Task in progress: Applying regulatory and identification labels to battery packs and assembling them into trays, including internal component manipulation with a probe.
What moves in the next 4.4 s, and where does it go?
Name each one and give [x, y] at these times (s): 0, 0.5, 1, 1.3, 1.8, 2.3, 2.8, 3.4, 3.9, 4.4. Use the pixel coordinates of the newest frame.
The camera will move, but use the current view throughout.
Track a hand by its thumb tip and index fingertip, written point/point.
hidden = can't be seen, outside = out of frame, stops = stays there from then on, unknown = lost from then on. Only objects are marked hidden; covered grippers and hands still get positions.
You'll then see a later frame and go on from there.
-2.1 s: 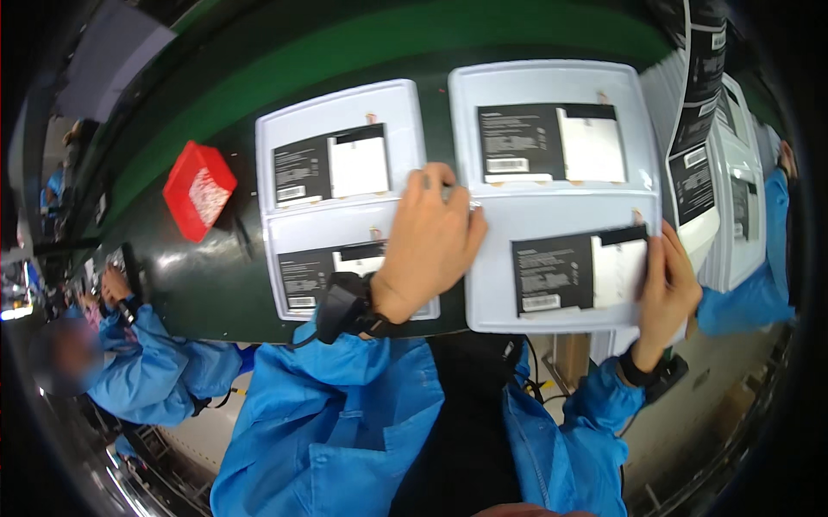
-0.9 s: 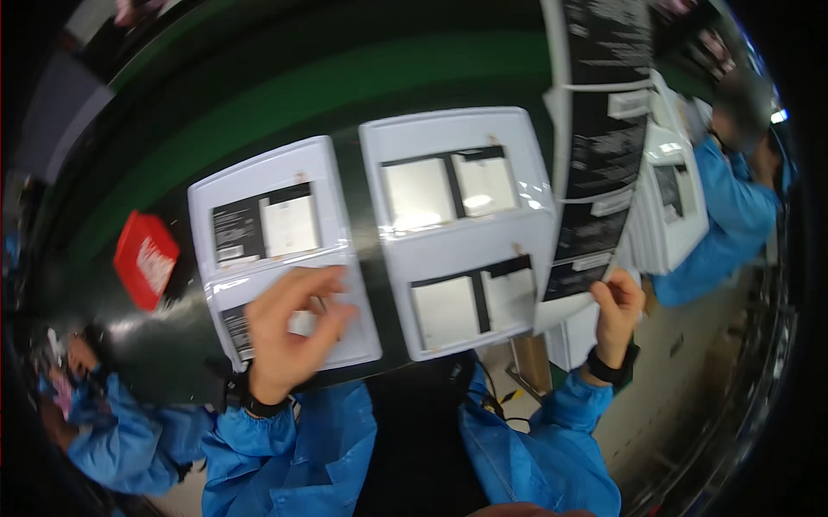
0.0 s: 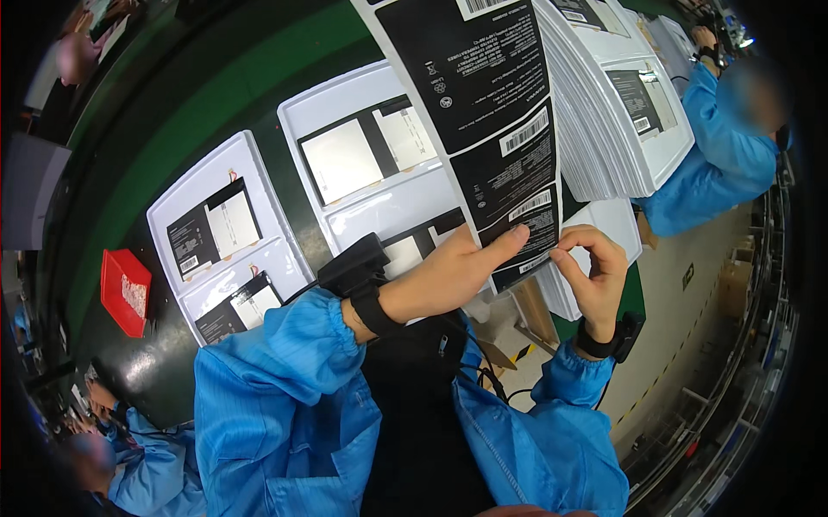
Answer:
long backing strip of black labels: [498, 136] [389, 67] outside outside outside outside outside [495, 88] [509, 104] [440, 106]
black barcode label: [524, 265] [473, 245] [341, 268] [335, 207] [351, 156] [353, 156] [338, 154] [346, 157] stops
black barcode label: [507, 168] hidden hidden hidden hidden hidden hidden [502, 146] [513, 164] [465, 143]
black barcode label: [472, 65] hidden hidden hidden hidden hidden hidden [470, 54] [478, 62] [421, 50]
left hand: [519, 232]/[533, 219] [422, 280]/[436, 206] [354, 259]/[353, 207] [320, 233]/[297, 144] [302, 192]/[308, 165] [307, 199]/[330, 168] [454, 223]/[413, 130] [492, 150]/[519, 141] [512, 174]/[528, 155] [517, 202]/[516, 184]
right hand: [554, 259]/[564, 250] [541, 269]/[550, 266] [368, 238]/[364, 214] [377, 191]/[380, 183] [391, 152]/[397, 155] [389, 155]/[399, 151] [590, 153]/[587, 138] [552, 185]/[558, 167] [561, 201]/[573, 195] [604, 230]/[613, 218]

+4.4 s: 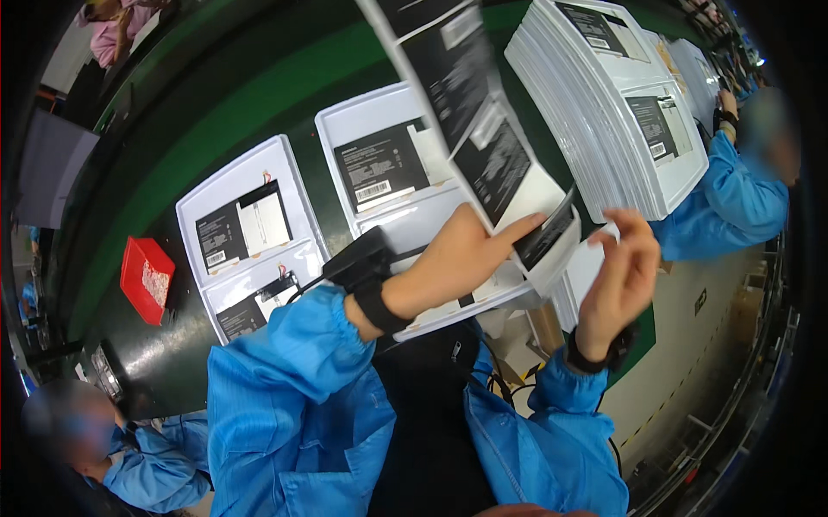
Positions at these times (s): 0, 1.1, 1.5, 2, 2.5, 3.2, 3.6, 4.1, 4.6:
white plastic tray with two batteries: [417, 203] [417, 203] [417, 203] [417, 203] [417, 203] [417, 203] [424, 199] [434, 194] [444, 187]
long backing strip of black labels: [476, 129] [514, 129] stops
black barcode label: [380, 168] [380, 168] [380, 168] [380, 168] [380, 168] [380, 168] [380, 168] [381, 164] [393, 149]
black barcode label: [546, 235] [433, 356] [435, 331] [439, 280] [438, 281] [440, 268] [439, 282] [451, 285] [458, 290]
black barcode label: [493, 162] hidden hidden hidden hidden hidden hidden hidden [603, 102]
black barcode label: [455, 71] hidden hidden hidden hidden hidden hidden hidden [569, 36]
left hand: [538, 220]/[538, 203] [408, 346]/[414, 337] [393, 339]/[403, 314] [359, 308]/[370, 287] [367, 311]/[385, 288] [475, 364]/[470, 290] [373, 289]/[370, 285] [389, 242]/[363, 201] [400, 253]/[387, 217]
right hand: [618, 250]/[627, 239] [454, 342]/[453, 326] [454, 318]/[457, 308] [467, 268]/[468, 269] [465, 268]/[466, 266] [498, 302]/[499, 285] [494, 317]/[494, 310] [554, 278]/[555, 250] [566, 231]/[562, 221]

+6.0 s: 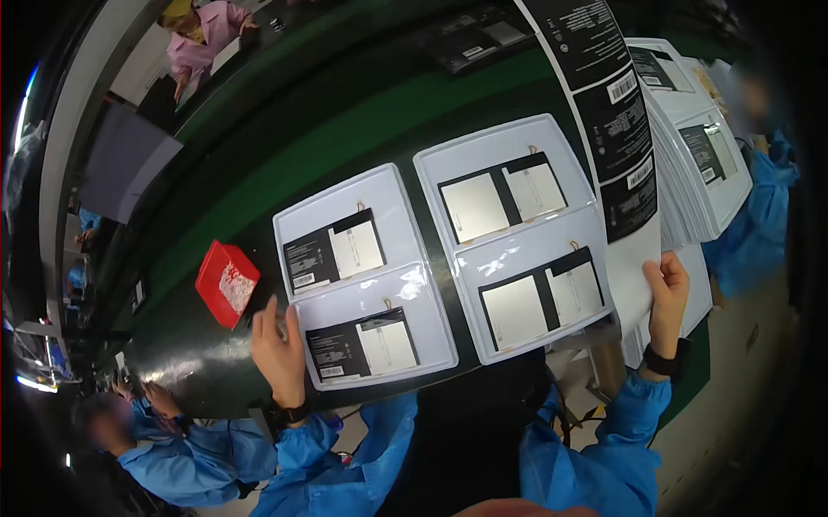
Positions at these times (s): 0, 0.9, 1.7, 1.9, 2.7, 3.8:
long backing strip of black labels: [618, 142] [567, 132] [550, 132] [531, 118] [575, 108] [575, 108]
black barcode label: [629, 200] [599, 280] [596, 289] [659, 259] [471, 214] [479, 202]
black barcode label: [616, 125] [623, 222] [591, 217] [551, 157] [581, 141] [581, 141]
left hand: [289, 313]/[281, 299] [570, 214]/[574, 201] [572, 218]/[572, 203] [554, 207]/[536, 173] [428, 220]/[431, 196] [439, 242]/[460, 213]
right hand: [643, 265]/[644, 265] [616, 256]/[621, 242] [631, 260]/[640, 256] [685, 292]/[690, 289] [495, 198]/[499, 203] [519, 204]/[522, 187]

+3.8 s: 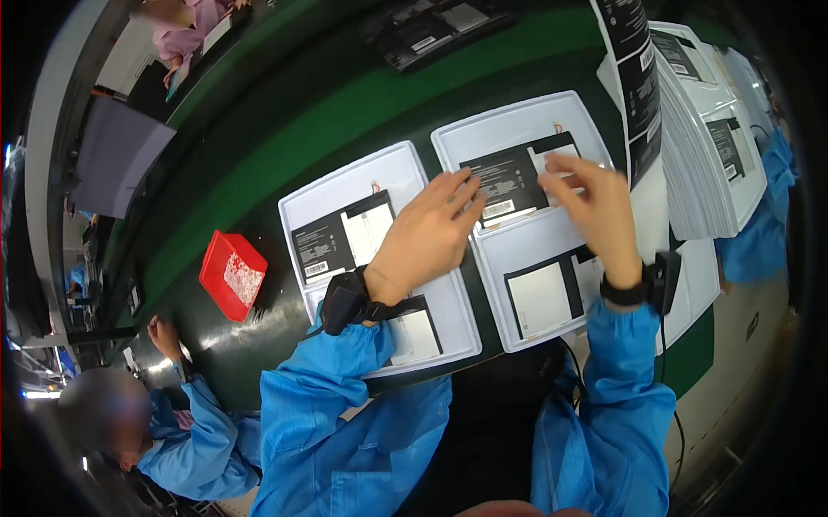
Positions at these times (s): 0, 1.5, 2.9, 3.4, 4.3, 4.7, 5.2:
white plastic tray with two batteries: [533, 222] [533, 222] [533, 222] [533, 222] [554, 215] [550, 219] [413, 237]
long backing strip of black labels: [640, 110] [577, 91] [620, 87] stops
black barcode label: [505, 184] hidden [499, 185] [499, 185] [500, 182] [500, 185] [355, 213]
black barcode label: [644, 149] [693, 216] [538, 293] [541, 294] [539, 296] [542, 277] [412, 286]
left hand: [461, 224]/[483, 195] [546, 97]/[560, 112] [479, 319]/[497, 299] [485, 324]/[512, 300] [463, 270]/[460, 255] [484, 251]/[475, 224] [341, 276]/[331, 251]
right hand: [546, 187]/[548, 168] [706, 271]/[702, 260] [560, 289]/[557, 290] [571, 296]/[577, 282] [600, 331]/[607, 323] [606, 333]/[613, 318] [506, 342]/[489, 337]

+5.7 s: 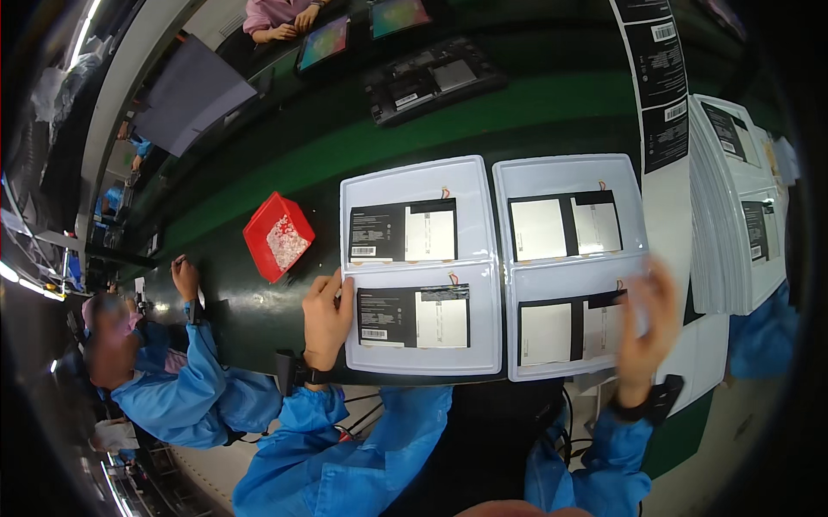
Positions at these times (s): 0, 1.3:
white plastic tray with two batteries: [419, 265] [446, 267]
long backing strip of black labels: [664, 142] [603, 208]
left hand: [348, 282]/[344, 268] [611, 257]/[627, 262]
right hand: [620, 305]/[629, 282] [639, 330]/[650, 315]

